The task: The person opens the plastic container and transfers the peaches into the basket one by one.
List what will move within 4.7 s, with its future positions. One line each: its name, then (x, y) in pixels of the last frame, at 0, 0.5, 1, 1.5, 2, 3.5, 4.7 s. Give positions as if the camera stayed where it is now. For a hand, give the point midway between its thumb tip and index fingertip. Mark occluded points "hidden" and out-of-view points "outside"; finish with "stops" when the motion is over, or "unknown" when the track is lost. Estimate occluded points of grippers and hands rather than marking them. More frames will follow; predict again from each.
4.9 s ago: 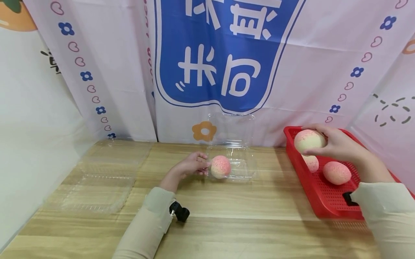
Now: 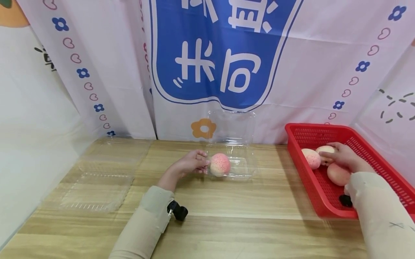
right hand: (316, 148) (316, 139) unknown

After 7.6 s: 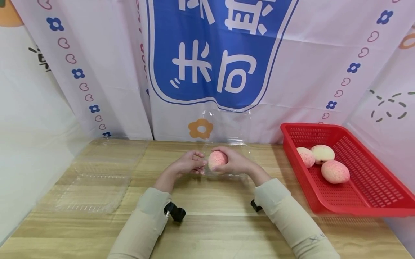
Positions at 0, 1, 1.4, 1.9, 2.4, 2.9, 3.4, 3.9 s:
pink and yellow peach: (218, 161) (252, 156) (275, 154) (297, 155) (316, 158) (322, 161) (321, 168) (319, 175)
right hand: (206, 160) (240, 155) (263, 152) (287, 152) (304, 154) (312, 157) (310, 164) (305, 171)

